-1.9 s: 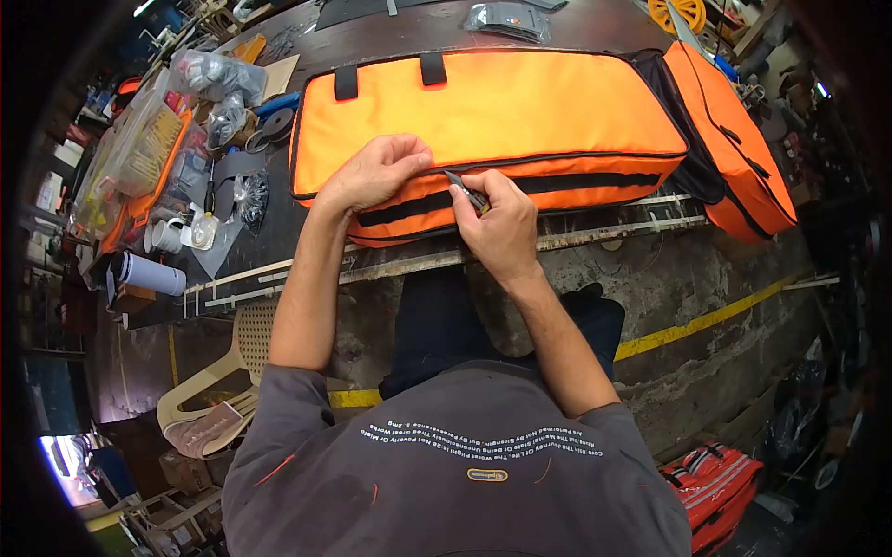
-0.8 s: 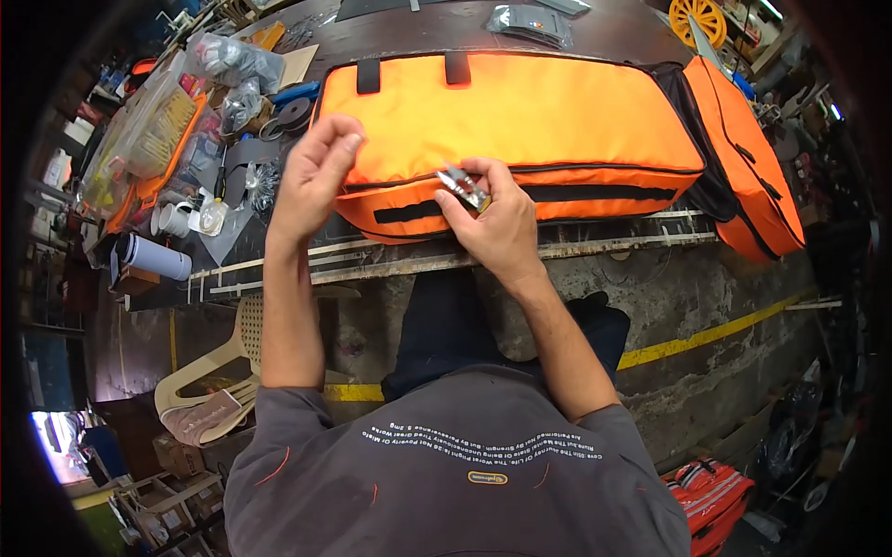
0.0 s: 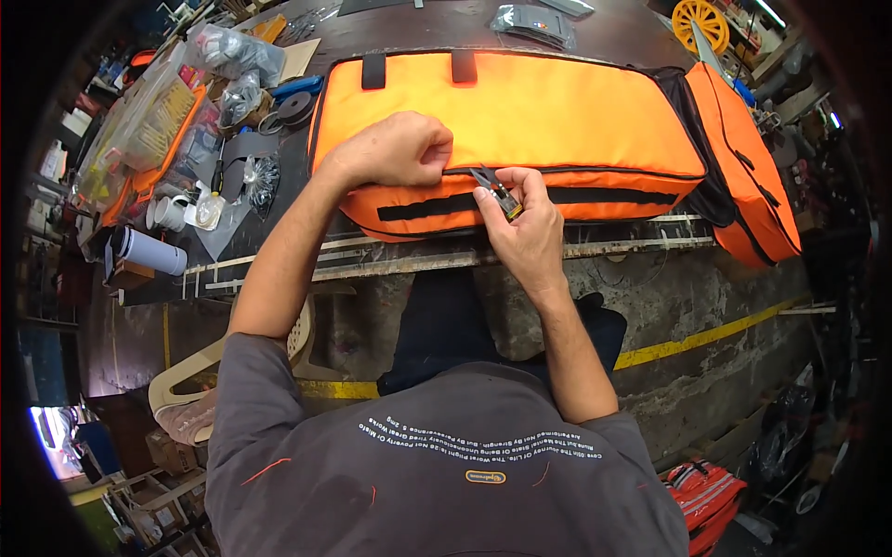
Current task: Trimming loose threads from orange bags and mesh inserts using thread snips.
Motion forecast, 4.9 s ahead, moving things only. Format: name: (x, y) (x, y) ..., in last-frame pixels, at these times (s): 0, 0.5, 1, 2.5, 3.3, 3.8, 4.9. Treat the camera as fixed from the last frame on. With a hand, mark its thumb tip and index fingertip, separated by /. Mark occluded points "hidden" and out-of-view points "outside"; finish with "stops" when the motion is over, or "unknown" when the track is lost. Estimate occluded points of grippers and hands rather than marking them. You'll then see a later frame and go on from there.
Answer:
orange bag with black piping and two strap loops: (506, 136) (506, 136) (506, 136) (523, 128) (576, 158) (570, 158) (552, 156)
small metal thread snips: (498, 192) (462, 190) (466, 182) (598, 199) (629, 300) (631, 305) (640, 289)
left hand: (431, 165)/(427, 161) (429, 165)/(425, 164) (390, 126)/(392, 131) (375, 61)/(379, 62) (571, 258)/(583, 249) (588, 257)/(591, 255) (402, 106)/(404, 118)
right hand: (479, 190)/(502, 178) (449, 183)/(463, 180) (452, 182)/(471, 168) (577, 174)/(583, 195) (617, 289)/(623, 297) (621, 298)/(633, 301) (605, 271)/(624, 294)

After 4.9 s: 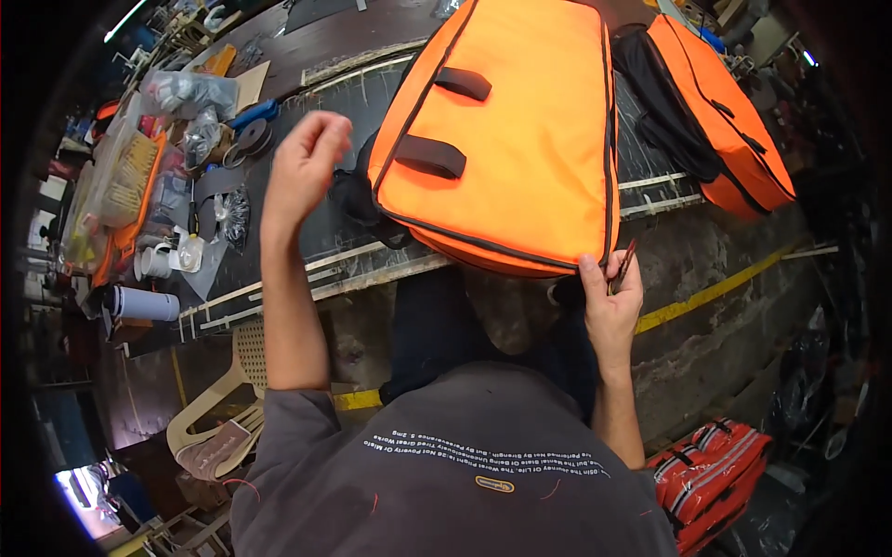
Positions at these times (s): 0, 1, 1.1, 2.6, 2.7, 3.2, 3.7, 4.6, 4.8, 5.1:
orange bag with black piping and two strap loops: (505, 139) (544, 138) stops
small metal thread snips: (623, 266) (675, 260) (675, 258) (524, 243) (523, 243) (522, 242) (549, 248) (518, 242) (517, 243) (546, 237)
left hand: (341, 119)/(347, 130) (472, 216)/(474, 208) (475, 213)/(477, 206) (470, 206)/(468, 202) (473, 204)/(470, 202) (473, 200)/(465, 201) (466, 211)/(486, 196) (478, 206)/(466, 199) (475, 200)/(462, 197) (353, 122)/(367, 102)
right hand: (581, 252)/(606, 274) (640, 246)/(656, 261) (638, 246)/(654, 258) (508, 239)/(530, 239) (505, 238)/(528, 238) (503, 236)/(524, 238) (527, 237)/(549, 242) (495, 231)/(514, 232) (492, 233)/(512, 233) (515, 238)/(543, 221)

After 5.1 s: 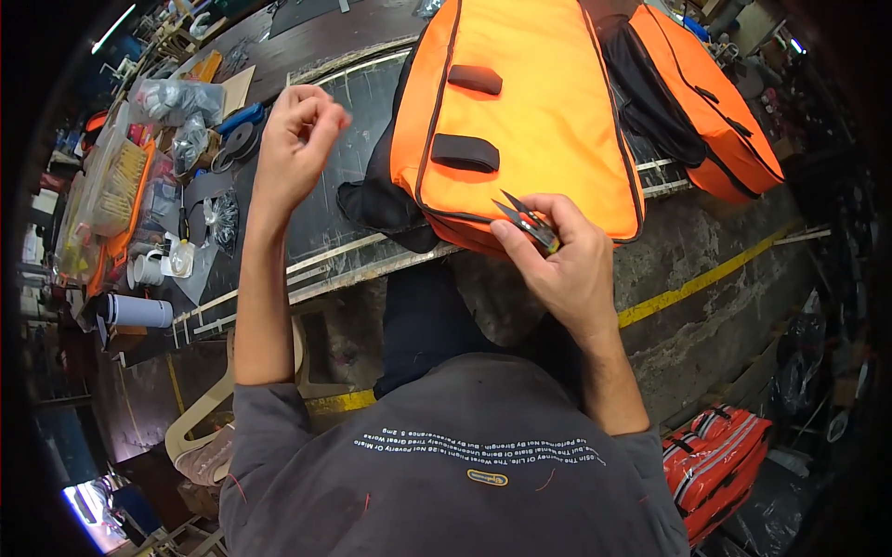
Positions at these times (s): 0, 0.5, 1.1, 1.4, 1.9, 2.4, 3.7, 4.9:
orange bag with black piping and two strap loops: (519, 123) (519, 123) (524, 119) (534, 122) (495, 136) (453, 140) stops
small metal thread snips: (530, 223) (542, 243) (545, 259) (559, 273) (554, 211) (547, 153) (564, 182) (581, 201)
left hand: (335, 119)/(348, 99) (384, 181)/(410, 146) (449, 33)/(409, 59) (461, 45)/(442, 60) (392, 101)/(413, 127) (459, 186)/(467, 215) (514, 134)/(512, 141) (516, 163)/(507, 160)
right hand: (498, 225)/(526, 207) (521, 243)/(543, 226) (523, 256)/(538, 228) (534, 261)/(550, 238) (696, 157)/(686, 162) (535, 153)/(552, 150) (553, 177)/(567, 179) (567, 195)/(583, 198)

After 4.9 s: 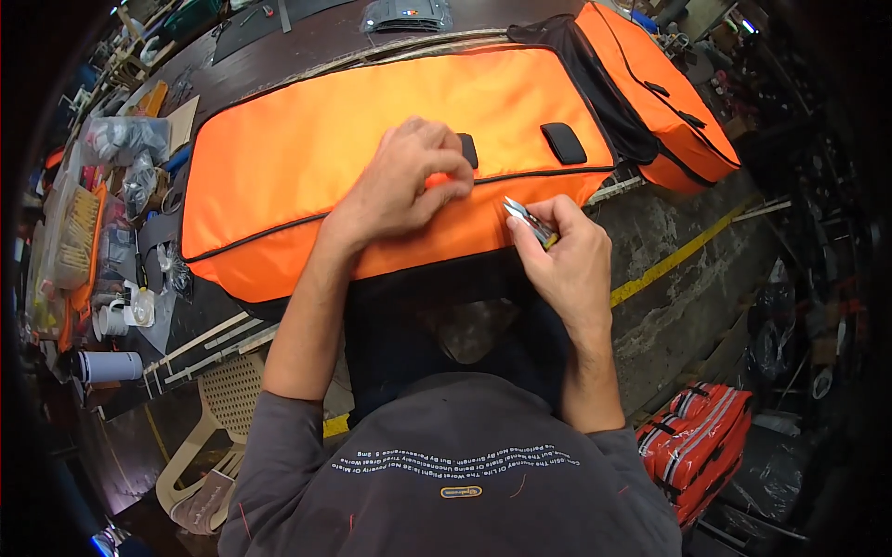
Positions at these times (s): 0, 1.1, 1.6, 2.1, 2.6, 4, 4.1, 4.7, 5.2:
small metal thread snips: (531, 223) (538, 240) (539, 237) (513, 206) (494, 197) (438, 207) (439, 206) (438, 204) (483, 217)
left hand: (462, 190)/(452, 188) (445, 176)/(443, 176) (449, 183)/(452, 176) (458, 167)/(455, 166) (462, 163)/(457, 165) (392, 149)/(391, 159) (395, 151)/(393, 159) (396, 148)/(394, 158) (306, 194)/(313, 180)
right hand: (516, 218)/(533, 219) (520, 238)/(541, 227) (521, 235)/(542, 229) (500, 202)/(517, 201) (484, 193)/(501, 191) (424, 207)/(443, 204) (425, 204)/(444, 201) (424, 203)/(443, 198) (463, 217)/(479, 206)

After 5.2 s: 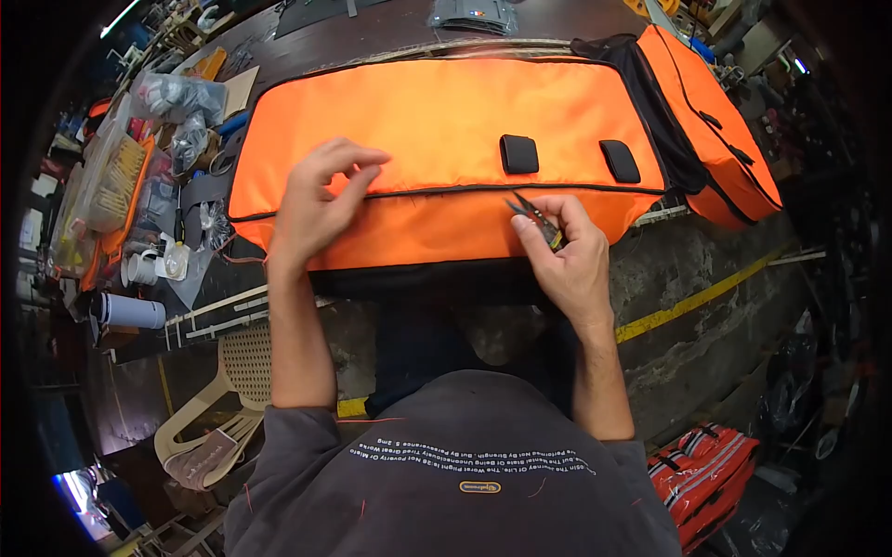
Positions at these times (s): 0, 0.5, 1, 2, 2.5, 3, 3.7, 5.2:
small metal thread snips: (538, 221) (455, 210) (437, 206) (542, 200) (487, 169) (453, 188) hidden (485, 163)
left hand: (370, 171)/(379, 159) (399, 189)/(397, 183) (404, 192)/(399, 185) (327, 226)/(324, 219) (422, 205)/(407, 202) (414, 200)/(409, 197) (413, 198)/(408, 199) (459, 203)/(445, 195)
right hand: (519, 218)/(535, 210) (444, 209)/(460, 206) (427, 205)/(445, 201) (522, 204)/(537, 181) (467, 177)/(493, 173) (454, 197)/(463, 183) (441, 190)/(448, 185) (471, 180)/(476, 177)

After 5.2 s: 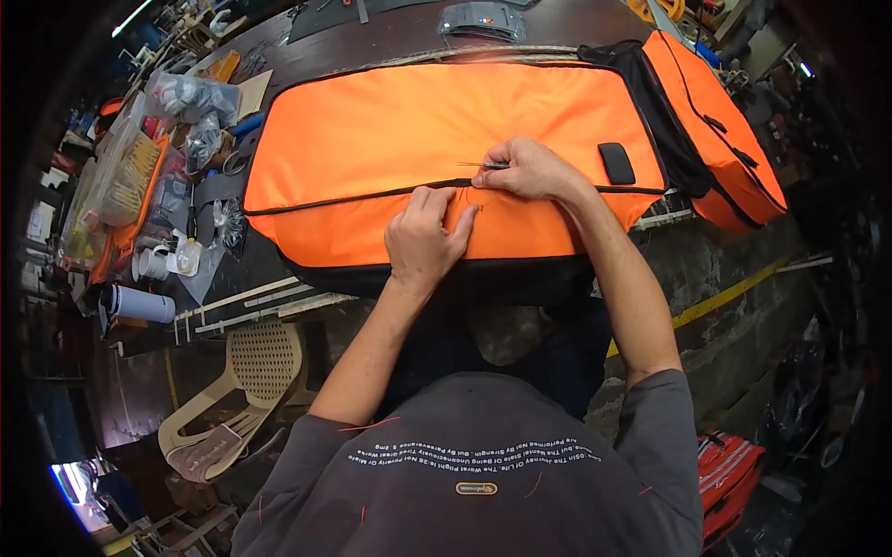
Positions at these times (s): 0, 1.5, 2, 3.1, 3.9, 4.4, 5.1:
small metal thread snips: (489, 166) hidden hidden hidden hidden hidden (513, 171)
left hand: (463, 204)/(450, 197) (469, 217)/(465, 211) (457, 206)/(450, 202) (456, 207)/(454, 203) (457, 202)/(455, 199) (457, 202)/(455, 198) (436, 214)/(434, 214)
right hand: (475, 183)/(480, 180) (499, 191)/(503, 187) (501, 193)/(505, 190) (495, 191)/(492, 184) (491, 189)/(491, 183) (491, 190)/(487, 182) (519, 178)/(519, 158)

